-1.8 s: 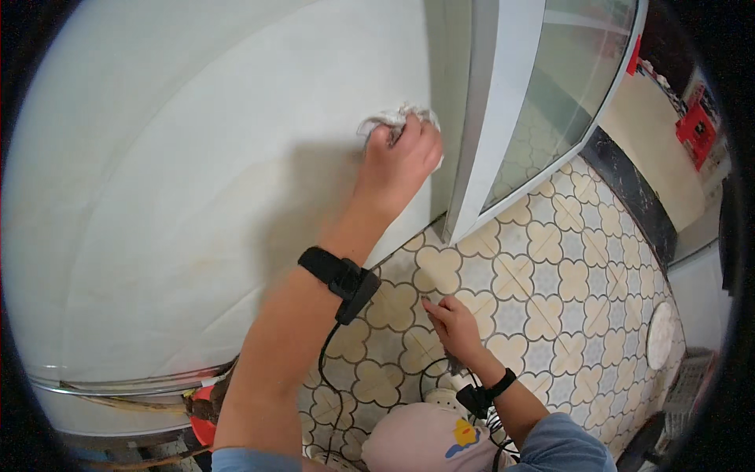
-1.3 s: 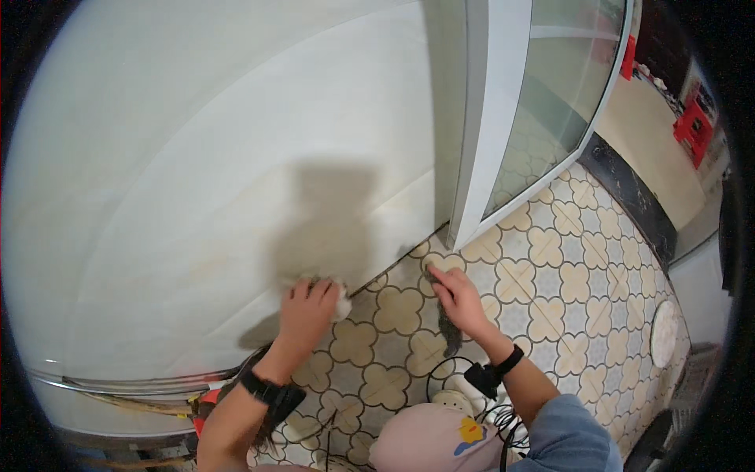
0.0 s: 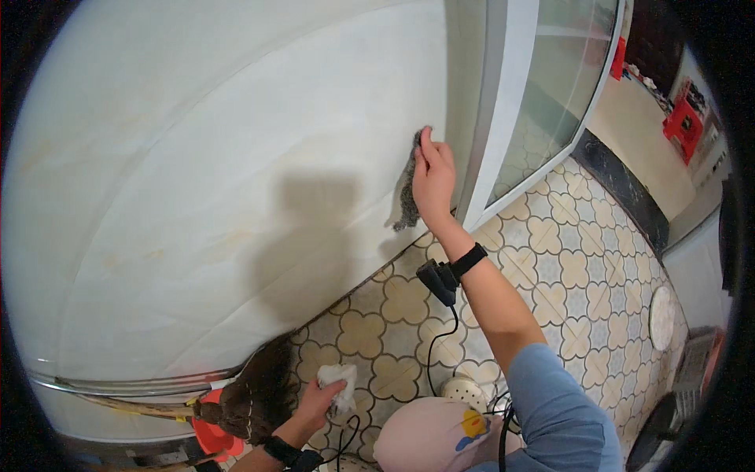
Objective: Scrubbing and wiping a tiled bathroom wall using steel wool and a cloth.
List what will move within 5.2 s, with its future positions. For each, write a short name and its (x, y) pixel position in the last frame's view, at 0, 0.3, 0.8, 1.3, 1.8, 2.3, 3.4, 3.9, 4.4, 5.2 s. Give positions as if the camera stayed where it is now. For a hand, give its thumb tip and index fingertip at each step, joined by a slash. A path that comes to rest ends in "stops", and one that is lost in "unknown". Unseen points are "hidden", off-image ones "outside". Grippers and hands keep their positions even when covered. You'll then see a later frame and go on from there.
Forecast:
gray steel wool strip: (410, 186) (424, 195) (419, 188) (418, 195) (427, 183) (415, 197) (420, 193) (434, 184) (410, 197) (437, 195)
right hand: (418, 152)/(422, 127) (432, 161)/(429, 135) (425, 154)/(420, 128) (427, 160)/(419, 133) (433, 148)/(430, 118) (427, 160)/(433, 134) (429, 168)/(425, 137) (441, 157)/(433, 124) (420, 170)/(412, 138) (442, 166)/(431, 138)

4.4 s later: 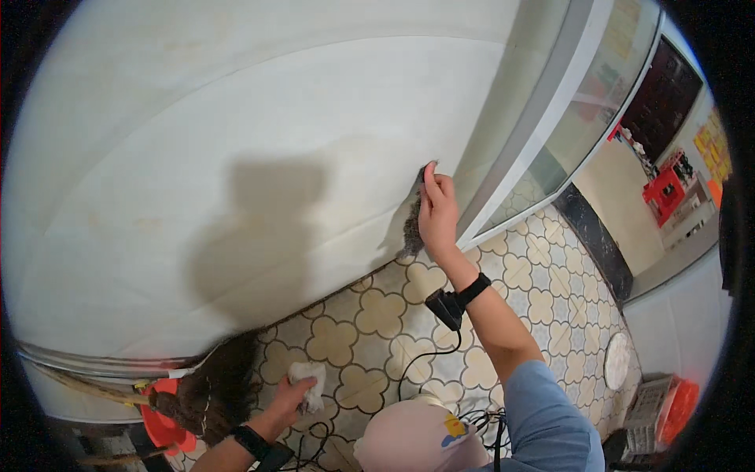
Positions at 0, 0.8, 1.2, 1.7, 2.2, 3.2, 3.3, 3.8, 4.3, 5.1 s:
white cloth: (309, 382) (313, 380) (312, 381) (310, 381) (311, 381) (320, 374) (318, 373) (319, 374) (325, 372) (336, 357)
gray steel wool strip: (415, 215) (439, 218) (438, 218) (430, 216) (428, 208) (398, 185) (370, 187) (317, 204) (308, 143) (39, 136)
left hand: (313, 381)/(304, 372) (316, 380)/(307, 371) (317, 381)/(304, 370) (315, 381)/(303, 371) (315, 381)/(304, 372) (324, 371)/(316, 363) (321, 370)/(314, 361) (322, 373)/(317, 362) (328, 370)/(321, 360) (340, 355)/(331, 347)
right hand: (430, 191)/(431, 159) (449, 191)/(446, 163) (449, 186)/(449, 160) (442, 187)/(446, 159) (444, 176)/(450, 151) (402, 158)/(393, 121) (375, 160)/(364, 130) (310, 203)/(302, 188) (328, 100)/(296, 49) (59, 143)/(25, 156)

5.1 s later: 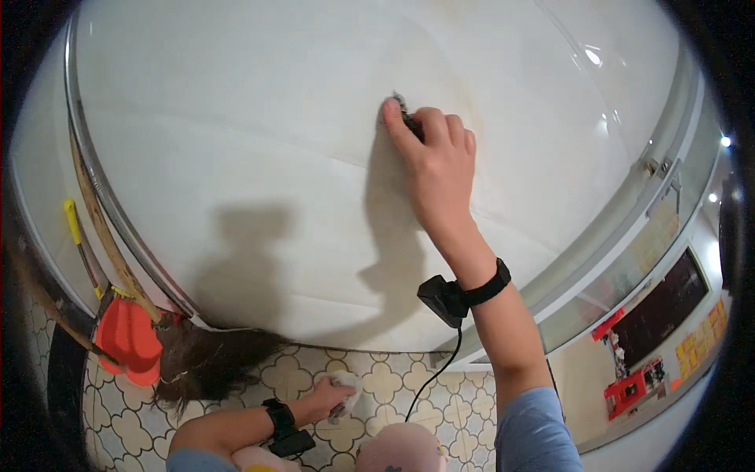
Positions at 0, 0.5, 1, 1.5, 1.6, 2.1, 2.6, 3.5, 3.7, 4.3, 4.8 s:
white cloth: (346, 392) (352, 386) (361, 379) (356, 374) (356, 375) (357, 375) (355, 378) stops
gray steel wool strip: (412, 123) (296, 92) (226, 117) (258, 120) (301, 130) (306, 116) (321, 139) (327, 93) (321, 142) (358, 98) (300, 150)
left hand: (355, 390)/(340, 384) (368, 381)/(353, 376) (367, 378)/(354, 373) (364, 372)/(353, 366) (362, 372)/(353, 366) (364, 372)/(353, 365) (362, 373)/(350, 367) stops
right hand: (414, 146)/(389, 109) (315, 114)/(290, 85) (239, 150)/(237, 133) (277, 151)/(260, 128) (317, 154)/(289, 130) (324, 140)/(286, 116) (339, 155)/(307, 131) (335, 122)/(305, 95) (335, 153)/(305, 128) (355, 116)/(328, 86) (317, 175)/(287, 149)

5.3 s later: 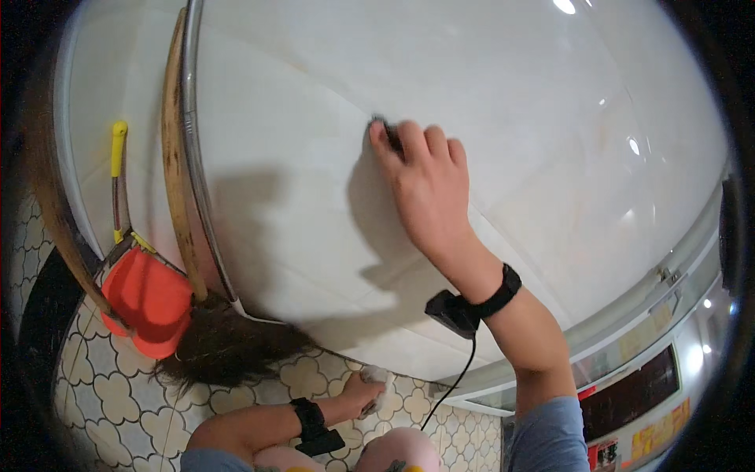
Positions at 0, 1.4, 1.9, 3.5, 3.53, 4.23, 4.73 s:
white cloth: (374, 386) (387, 384) (387, 381) (379, 364) stops
gray steel wool strip: (392, 136) (372, 171) (328, 139) (265, 137) (266, 127) (323, 103) (299, 158)
left hand: (387, 387)/(373, 379) (395, 385)/(383, 378) (395, 383)/(381, 374) (387, 370)/(373, 361) (385, 368)/(372, 361) (388, 378)/(373, 372) (388, 375)/(373, 368)
right hand: (404, 164)/(390, 133) (343, 170)/(330, 145) (330, 164)/(322, 140) (268, 142)/(264, 125) (269, 150)/(264, 133) (329, 124)/(306, 88) (304, 180)/(290, 147)

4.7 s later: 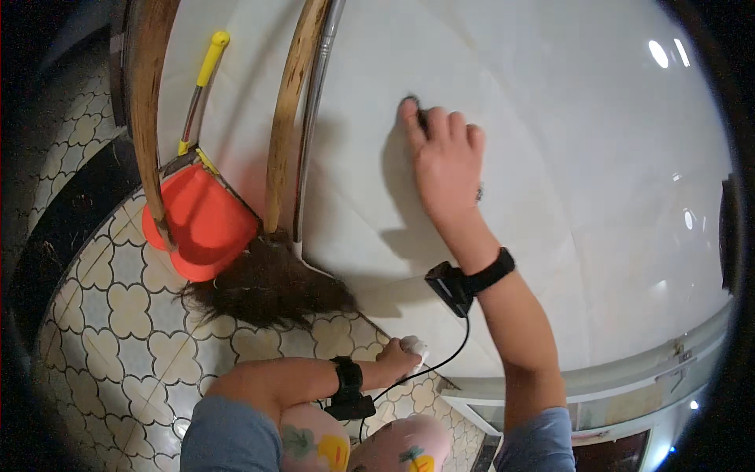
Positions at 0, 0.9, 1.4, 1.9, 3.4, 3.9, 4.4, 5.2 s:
white cloth: (413, 350) (407, 352) (401, 352) (383, 222) (323, 120) (386, 259) (416, 263) (559, 301)
gray steel wool strip: (422, 119) (453, 135) (491, 182) (479, 318) (472, 376) (464, 388) (461, 395) (461, 397)
left hand: (418, 358)/(404, 347) (411, 359)/(396, 346) (409, 357)/(392, 347) (392, 242)/(370, 209) (338, 134)/(306, 113) (403, 261)/(368, 248) (425, 269)/(412, 245) (549, 305)/(571, 308)
right hand: (420, 143)/(416, 105) (442, 116)/(434, 83) (495, 166)/(492, 128) (491, 294)/(489, 265) (481, 365)/(485, 352) (470, 381)/(476, 367) (468, 386)/(474, 375) (464, 390)/(473, 379)

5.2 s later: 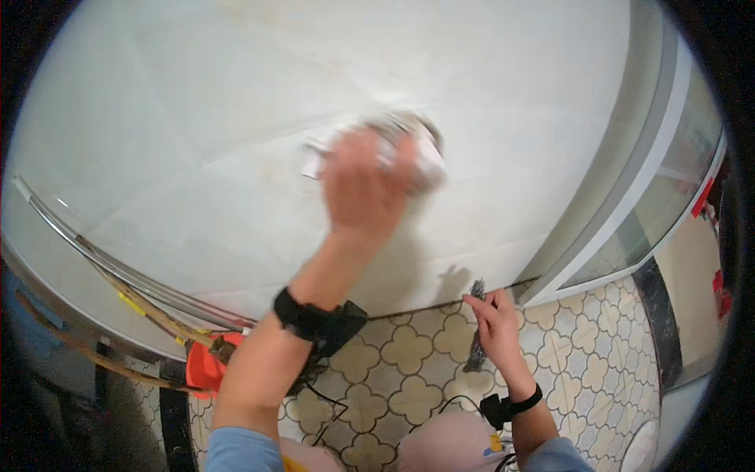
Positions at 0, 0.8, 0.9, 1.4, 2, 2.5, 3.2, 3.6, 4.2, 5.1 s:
white cloth: (383, 151) (371, 347) (376, 361) (389, 379) (383, 383) (384, 386) (393, 385) (391, 386) (394, 386) (395, 391)
gray steel wool strip: (477, 328) (497, 344) (492, 343) (523, 284) (520, 239) (528, 251) (527, 254) (521, 245) (526, 247) (516, 234)
left hand: (393, 164)/(401, 136) (360, 365)/(378, 348) (362, 377)/(384, 358) (371, 389)/(390, 372) (369, 394)/(387, 376) (369, 396)/(389, 378) (378, 398)/(397, 378) (375, 399)/(395, 378) (379, 397)/(397, 377) (378, 403)/(398, 384)
right hand: (479, 315)/(469, 299) (498, 322)/(499, 300) (497, 323)/(508, 292) (533, 263)/(557, 240) (532, 227)/(542, 201) (547, 233)/(561, 221) (544, 240)/(554, 220) (537, 230)/(550, 207) (546, 230)/(557, 222) (541, 215)/(548, 199)

